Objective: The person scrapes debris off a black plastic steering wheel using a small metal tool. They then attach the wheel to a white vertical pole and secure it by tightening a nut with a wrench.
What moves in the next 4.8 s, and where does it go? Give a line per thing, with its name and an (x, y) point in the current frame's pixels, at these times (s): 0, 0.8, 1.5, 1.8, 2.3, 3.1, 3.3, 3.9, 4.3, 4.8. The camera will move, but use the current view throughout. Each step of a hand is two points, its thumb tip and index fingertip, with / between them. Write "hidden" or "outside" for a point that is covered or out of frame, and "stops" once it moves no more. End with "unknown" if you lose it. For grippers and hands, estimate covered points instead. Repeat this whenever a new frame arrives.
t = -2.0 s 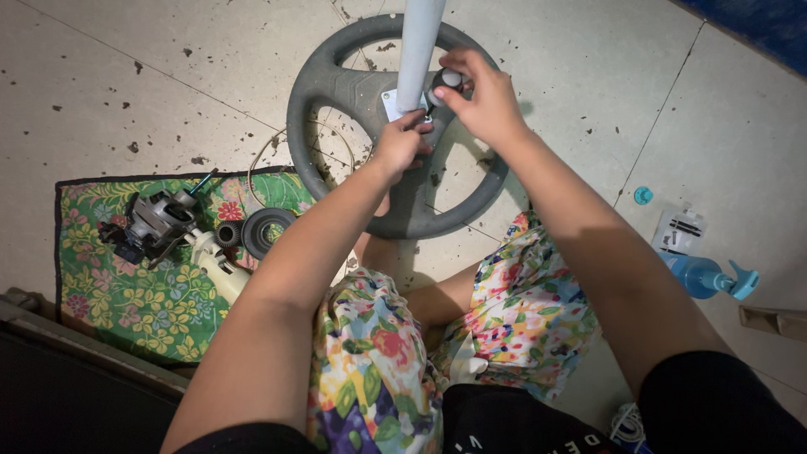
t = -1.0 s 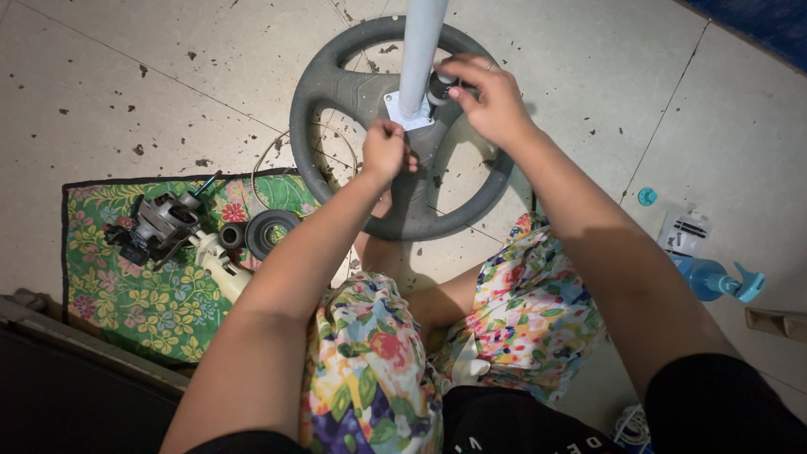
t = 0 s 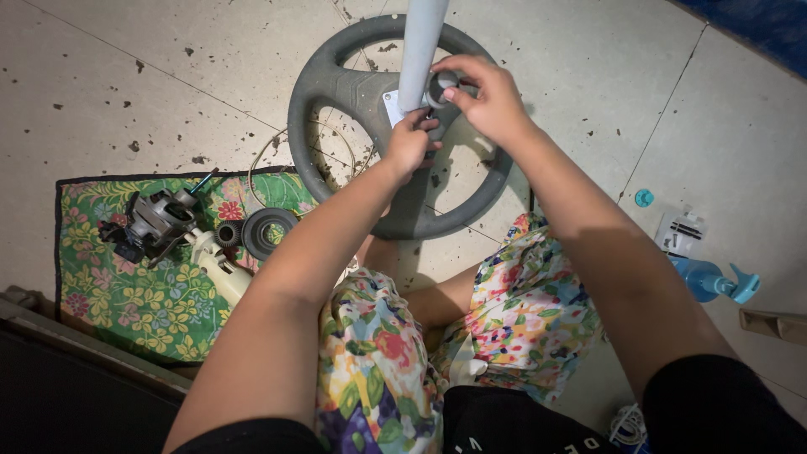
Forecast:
right hand: (447, 94)/(439, 68) (444, 93)/(437, 72) (447, 106)/(429, 86) (431, 106)/(428, 86) (442, 98)/(442, 75) (445, 97)/(443, 68) (450, 100)/(433, 85) (440, 95)/(434, 62) (448, 96)/(433, 77) (453, 96)/(434, 72)

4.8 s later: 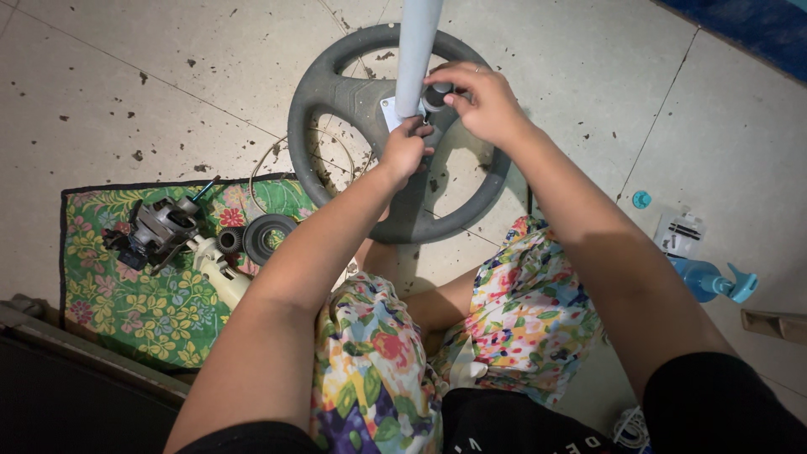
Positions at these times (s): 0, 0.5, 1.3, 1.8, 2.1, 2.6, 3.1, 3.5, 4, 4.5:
right hand: (450, 102)/(431, 79) (440, 103)/(432, 85) (455, 99)/(440, 78) (429, 102)/(437, 82) (431, 115)/(431, 86) (444, 113)/(422, 95) (439, 103)/(429, 85) (439, 106)/(435, 90) (441, 98)/(437, 71) (438, 101)/(438, 79)

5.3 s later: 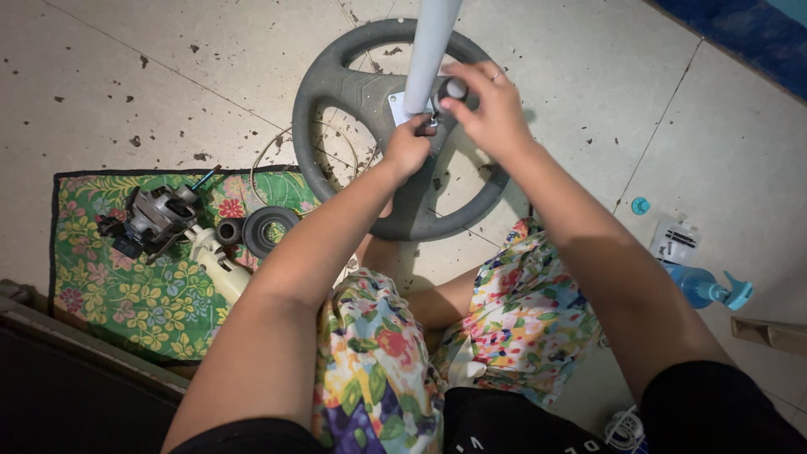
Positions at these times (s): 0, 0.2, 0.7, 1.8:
black and gray screwdriver: (450, 95) (448, 94) (452, 89) (493, 81)
left hand: (423, 142)/(431, 114) (429, 132)/(431, 114) (431, 106)/(451, 71) (439, 114)/(444, 97)
right hand: (447, 106)/(445, 78) (461, 103)/(442, 76) (455, 106)/(467, 64) (504, 94)/(509, 66)

